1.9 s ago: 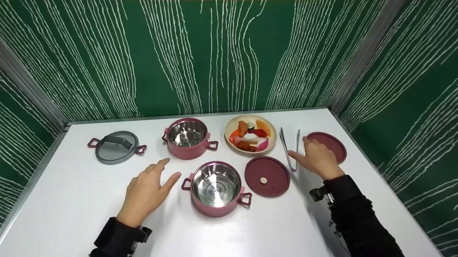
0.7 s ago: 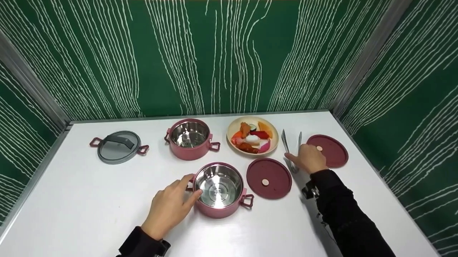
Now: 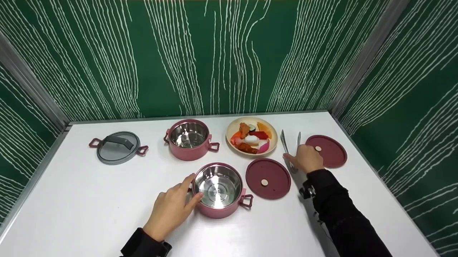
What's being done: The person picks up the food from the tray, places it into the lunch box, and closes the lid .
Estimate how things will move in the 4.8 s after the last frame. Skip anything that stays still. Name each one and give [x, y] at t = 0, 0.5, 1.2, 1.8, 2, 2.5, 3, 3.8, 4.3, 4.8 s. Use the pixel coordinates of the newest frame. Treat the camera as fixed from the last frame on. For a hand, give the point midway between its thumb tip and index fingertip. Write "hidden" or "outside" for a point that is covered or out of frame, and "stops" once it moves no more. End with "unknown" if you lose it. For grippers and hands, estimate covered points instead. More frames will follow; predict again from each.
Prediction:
metal tongs: [291, 151] [291, 151] [291, 151] [291, 151] [291, 151] [291, 151] [293, 149] [294, 148] [295, 142] [283, 138]
right hand: [300, 156] [300, 156] [301, 157] [301, 158] [301, 160] [300, 158] [306, 152] [306, 149] [306, 146] [295, 140]

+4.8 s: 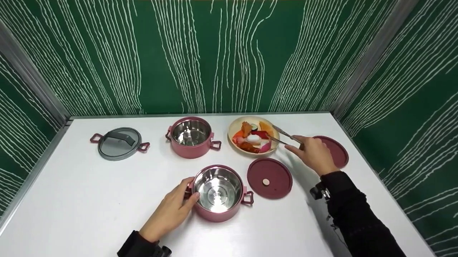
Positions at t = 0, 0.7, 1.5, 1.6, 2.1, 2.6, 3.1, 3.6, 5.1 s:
metal tongs: [286, 138] [268, 140] [268, 141] [268, 141] [268, 142] [270, 142] [271, 141] [271, 140] [245, 171]
shrimp sushi with pink tail: [251, 138] [251, 138] [251, 138] [251, 138] [252, 137] [252, 135] [252, 132] [251, 131] [219, 168]
right hand: [297, 141] [281, 142] [280, 144] [279, 144] [281, 144] [281, 145] [283, 147] [283, 148] [260, 177]

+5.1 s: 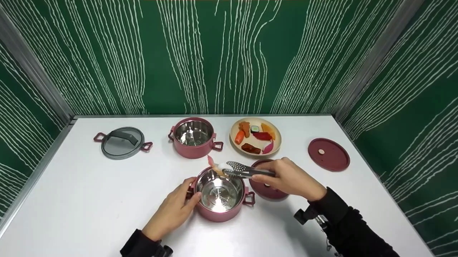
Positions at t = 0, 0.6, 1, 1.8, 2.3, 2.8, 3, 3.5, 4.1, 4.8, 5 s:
metal tongs: [247, 171] [241, 179] [236, 181] [235, 182] [235, 182] [234, 185] [234, 185] [236, 178] [252, 158] [272, 147] [273, 148]
shrimp sushi with pink tail: [221, 168] [216, 177] [213, 183] [214, 188] [213, 193] [213, 193] [213, 193] [215, 188] stops
right hand: [262, 178] [259, 184] [256, 186] [255, 186] [255, 186] [252, 188] [252, 189] [252, 180] [265, 162] [284, 152] [285, 153]

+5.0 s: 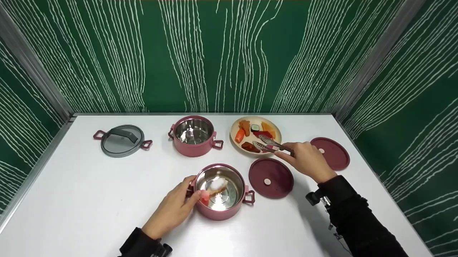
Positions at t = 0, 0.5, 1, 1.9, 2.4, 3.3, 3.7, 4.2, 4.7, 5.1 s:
metal tongs: [273, 146] [270, 147] [267, 147] [266, 148] [268, 148] [267, 149] [267, 153] [255, 169] [246, 182] [243, 187]
brown eel sushi: [250, 148] [250, 148] [250, 148] [250, 145] [251, 144] [250, 142] [247, 145] [231, 164] [220, 181] [216, 189]
right hand: [286, 152] [283, 153] [278, 149] [277, 150] [279, 154] [280, 155] [282, 161] [275, 176] [265, 187] [263, 192]

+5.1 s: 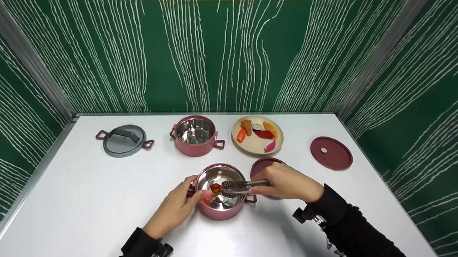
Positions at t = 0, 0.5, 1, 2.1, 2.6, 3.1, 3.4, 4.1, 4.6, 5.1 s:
metal tongs: [244, 187] [242, 191] [242, 191] [243, 190] [249, 186] [264, 165] [270, 158] [283, 147] [286, 138] [282, 137]
brown eel sushi: [218, 189] [216, 194] [216, 194] [219, 195] [226, 199] stops
left hand: [210, 182] [210, 182] [211, 182] [213, 181] [218, 179] [225, 156] [227, 156] [233, 142] [248, 126] [250, 134]
right hand: [264, 192] [257, 194] [258, 195] [259, 193] [267, 190] [278, 172] [285, 166] [295, 153] [298, 145] [293, 143]

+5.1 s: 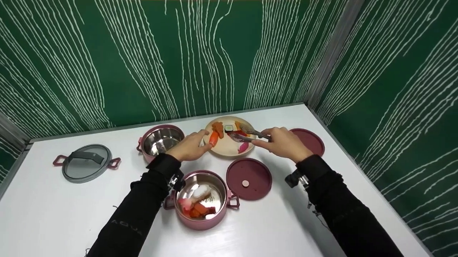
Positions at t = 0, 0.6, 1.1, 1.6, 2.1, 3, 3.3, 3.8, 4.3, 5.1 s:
metal tongs: [252, 136] [239, 137] [232, 139] [226, 144] [229, 142] [236, 142] [240, 144] [240, 150] [240, 164] [233, 192]
orange salmon sushi: [214, 139] [214, 139] [214, 139] [214, 139] [215, 136] [219, 133] [221, 134] [217, 140] [214, 153] [205, 184]
left hand: [220, 137] [216, 138] [214, 141] [215, 145] [214, 147] [214, 143] [209, 145] [200, 151] [196, 164] [192, 179]
right hand: [264, 140] [251, 141] [242, 144] [239, 146] [242, 147] [249, 145] [249, 149] [252, 157] [256, 172] [247, 193]

